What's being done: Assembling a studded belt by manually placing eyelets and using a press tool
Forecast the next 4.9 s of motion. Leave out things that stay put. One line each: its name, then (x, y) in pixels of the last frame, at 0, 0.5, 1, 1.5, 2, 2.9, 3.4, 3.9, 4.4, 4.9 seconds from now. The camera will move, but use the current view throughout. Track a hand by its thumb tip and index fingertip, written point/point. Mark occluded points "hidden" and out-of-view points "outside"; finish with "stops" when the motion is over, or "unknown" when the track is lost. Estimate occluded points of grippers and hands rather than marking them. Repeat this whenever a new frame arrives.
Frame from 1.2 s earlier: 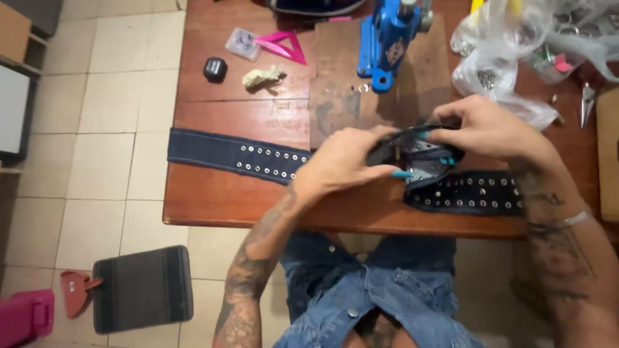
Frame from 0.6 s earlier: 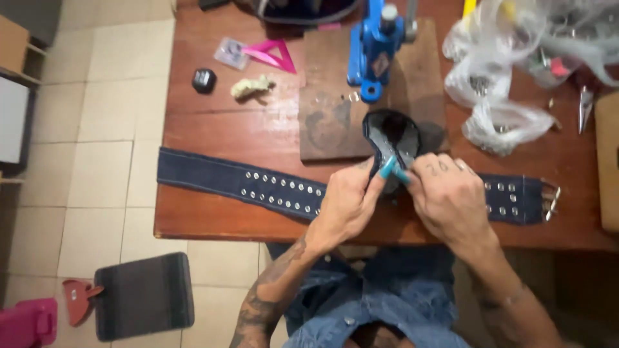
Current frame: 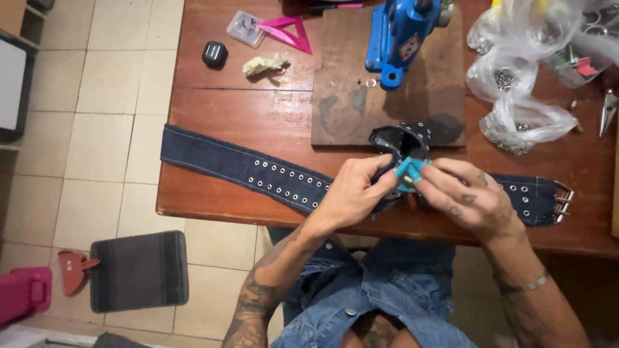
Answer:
dark denim belt with eyelets: (395, 159) (396, 154) (382, 159) (365, 159) (368, 155) (363, 150) (355, 153) (350, 154) (354, 166) (353, 176)
small metal press die: (408, 180) (399, 182) (390, 184) hidden hidden (452, 146) hidden hidden hidden (392, 74)
left hand: (399, 169)/(384, 185) (397, 172)/(396, 169) (387, 163)/(380, 191) (365, 164)/(361, 184) (376, 177)/(368, 176) (351, 156)/(345, 174) (336, 184)/(321, 186) (318, 193)/(324, 182) (326, 201)/(332, 185) (330, 185)/(331, 177)
right hand: (417, 186)/(415, 180) (425, 170)/(414, 178) (382, 197)/(395, 179) (378, 186)/(380, 170) (384, 168)/(387, 193) (455, 149)/(449, 147) (450, 100)/(464, 97) (379, 79)/(390, 73) (394, 171)/(393, 112) (499, 185)/(488, 159)

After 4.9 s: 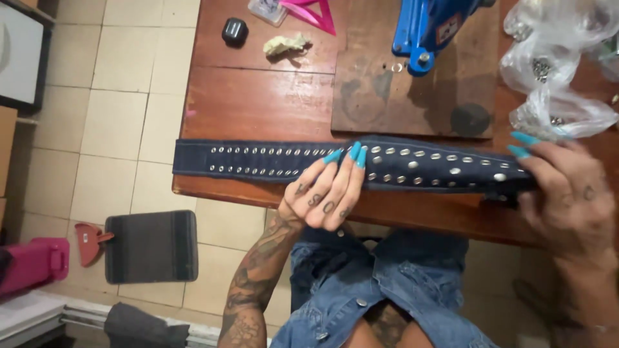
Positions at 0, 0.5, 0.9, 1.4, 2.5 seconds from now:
dark denim belt with eyelets: (377, 164) (404, 164) (420, 181) stops
left hand: (358, 172)/(360, 164) (363, 168)/(367, 162) (380, 185)/(392, 173) (384, 194)/(390, 162) (401, 213)/(409, 181)
right hand: (533, 182)/(523, 154) (606, 192)/(574, 167) outside (534, 66)/(552, 61) (562, 51)/(569, 51)

